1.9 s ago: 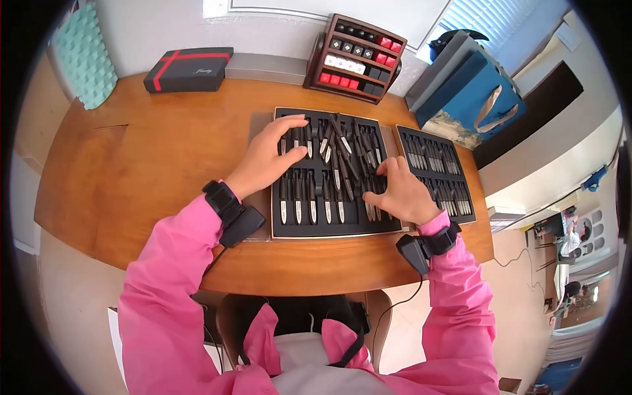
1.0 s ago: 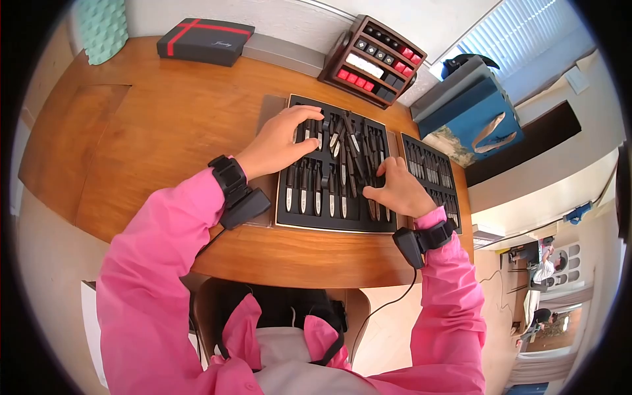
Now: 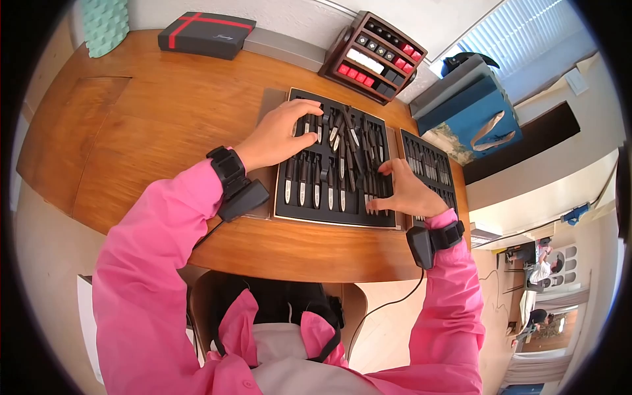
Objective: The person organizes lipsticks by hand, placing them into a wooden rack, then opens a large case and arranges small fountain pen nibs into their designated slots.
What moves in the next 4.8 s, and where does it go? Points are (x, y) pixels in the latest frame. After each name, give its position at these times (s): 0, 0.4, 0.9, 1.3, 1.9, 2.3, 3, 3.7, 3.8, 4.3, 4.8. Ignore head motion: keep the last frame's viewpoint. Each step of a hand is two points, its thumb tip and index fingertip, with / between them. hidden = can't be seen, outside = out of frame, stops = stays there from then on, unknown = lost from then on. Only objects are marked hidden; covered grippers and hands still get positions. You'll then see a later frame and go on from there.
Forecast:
bunch of dark pen nibs: (375, 193) (376, 189) (376, 182) (381, 168) (366, 159) (366, 159) hidden hidden hidden hidden hidden
pair of dark pen nibs: (337, 186) (337, 186) (337, 186) (337, 186) (337, 186) (337, 184) (339, 180) (344, 166) hidden hidden hidden
right hand: (369, 206)/(385, 171) (370, 200)/(385, 171) (375, 192)/(387, 169) (390, 181)/(395, 168) (363, 178)/(376, 150) (334, 199)/(348, 180) (339, 192)/(348, 171) (345, 192)/(360, 183) (332, 196)/(351, 185) (307, 195)/(324, 170) (311, 186)/(325, 164)

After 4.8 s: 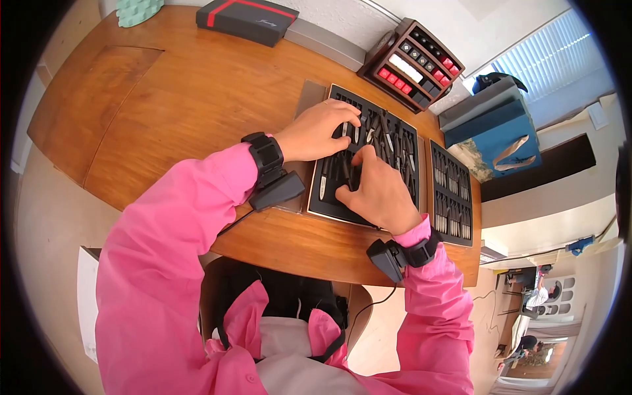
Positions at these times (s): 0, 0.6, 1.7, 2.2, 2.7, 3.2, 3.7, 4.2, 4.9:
dark pen nib with silver tip: (325, 178) (325, 178) (349, 166) (343, 186) stops
bunch of dark pen nibs: (345, 127) hidden hidden hidden (349, 119) (350, 115) (348, 121) (348, 119) (363, 180)
right hand: (345, 186)/(362, 166) (367, 178)/(382, 165) (347, 175)/(359, 188) (362, 155)/(367, 125) (373, 171)/(389, 158) (374, 173)/(387, 156) (373, 173)/(386, 156) (373, 173)/(384, 156) (368, 181)/(377, 148)

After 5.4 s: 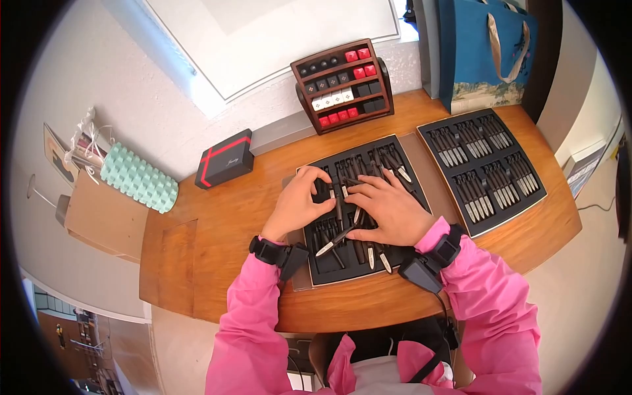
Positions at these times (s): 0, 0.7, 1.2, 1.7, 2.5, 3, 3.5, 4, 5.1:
dark pen nib with silver tip: (330, 188) (330, 188) (328, 189) (322, 226) hidden hidden hidden hidden hidden
bunch of dark pen nibs: (344, 178) (344, 178) (344, 178) (344, 178) (346, 174) (331, 188) (326, 204) hidden hidden
left hand: (333, 202)/(327, 183) (332, 204)/(327, 178) (330, 198)/(325, 179) (322, 214)/(315, 210) (335, 184)/(342, 178) (331, 189)/(324, 188) (326, 206)/(317, 210) (338, 175)/(335, 165) (367, 191)/(347, 152)

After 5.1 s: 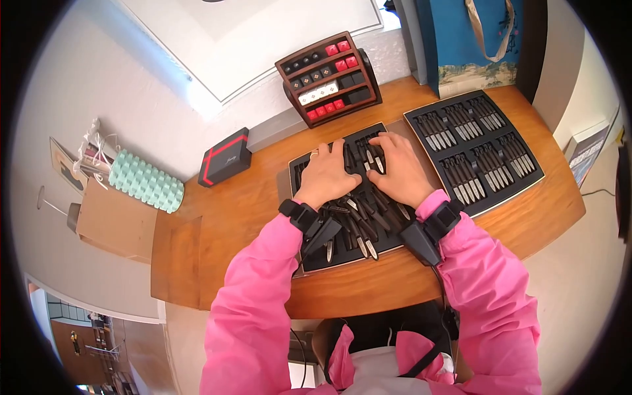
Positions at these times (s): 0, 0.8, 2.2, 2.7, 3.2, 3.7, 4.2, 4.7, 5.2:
bunch of dark pen nibs: (349, 158) (329, 147) hidden hidden hidden hidden hidden hidden hidden
bunch of dark pen nibs: (373, 156) (373, 156) (375, 148) (373, 146) (363, 123) (325, 170) (319, 169) stops
bunch of dark pen nibs: hidden hidden (377, 208) (377, 208) (377, 208) (377, 208) (377, 208) (375, 189) (322, 193)
left hand: (355, 179)/(335, 143) (329, 159)/(320, 149) (308, 177)/(305, 163) (309, 178)/(305, 163) (309, 178)/(306, 164) (308, 179)/(305, 164) (304, 177)/(304, 163) (303, 173)/(306, 164) (300, 172)/(306, 163)
right hand: (373, 171)/(375, 143) (372, 170)/(375, 144) (372, 165)/(389, 127) (380, 155)/(389, 133) (369, 129)/(379, 131) (330, 172)/(327, 157) (396, 228)/(393, 178) (380, 200)/(384, 184) (346, 242)/(337, 188)

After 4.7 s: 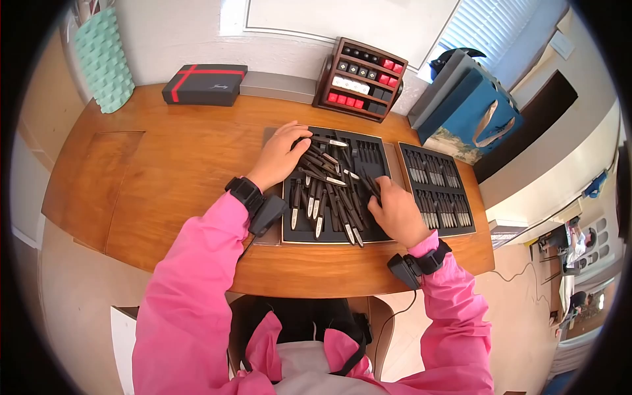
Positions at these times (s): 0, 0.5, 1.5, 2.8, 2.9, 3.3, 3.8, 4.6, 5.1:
bunch of dark pen nibs: (372, 188) (342, 170) hidden hidden hidden hidden hidden hidden hidden
dark pen nib with silver tip: hidden hidden hidden (345, 200) (345, 200) (345, 198) (355, 184) (372, 160) (379, 161)
left hand: (306, 142)/(308, 135) (306, 139)/(309, 134) (301, 159)/(301, 148) (327, 145)/(325, 123) (330, 145)/(324, 125) (317, 162)/(326, 154) (311, 163)/(323, 149) (366, 136)/(371, 121) (382, 134)/(379, 131)
right hand: (372, 198)/(379, 187) (347, 222)/(357, 172) (312, 228)/(328, 164) (350, 159)/(346, 151) (350, 166)/(346, 154) (344, 180)/(356, 178) (354, 167)/(357, 171) (377, 147)/(364, 141) (385, 143)/(374, 137)

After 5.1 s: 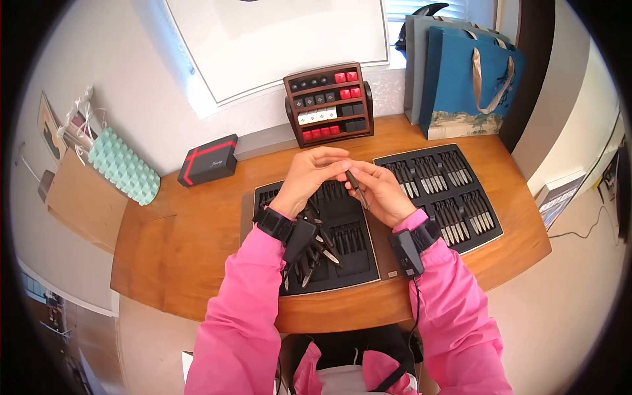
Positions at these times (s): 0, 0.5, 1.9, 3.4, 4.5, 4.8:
dark pen nib with silver tip: (355, 188) (352, 182) (345, 192) hidden (342, 196) (342, 196)
dark pen nib with silver tip: hidden hidden hidden (320, 186) (348, 171) (348, 185)
left hand: (346, 160)/(348, 156) (339, 157)/(340, 163) (320, 170)/(328, 159) (306, 182)/(307, 175) (315, 164)/(319, 164) (316, 169)/(320, 168)
right hand: (354, 168)/(341, 166) (356, 171)/(354, 163) (351, 204)/(342, 181) (329, 203)/(330, 177) (355, 176)/(356, 169) (348, 187)/(345, 180)

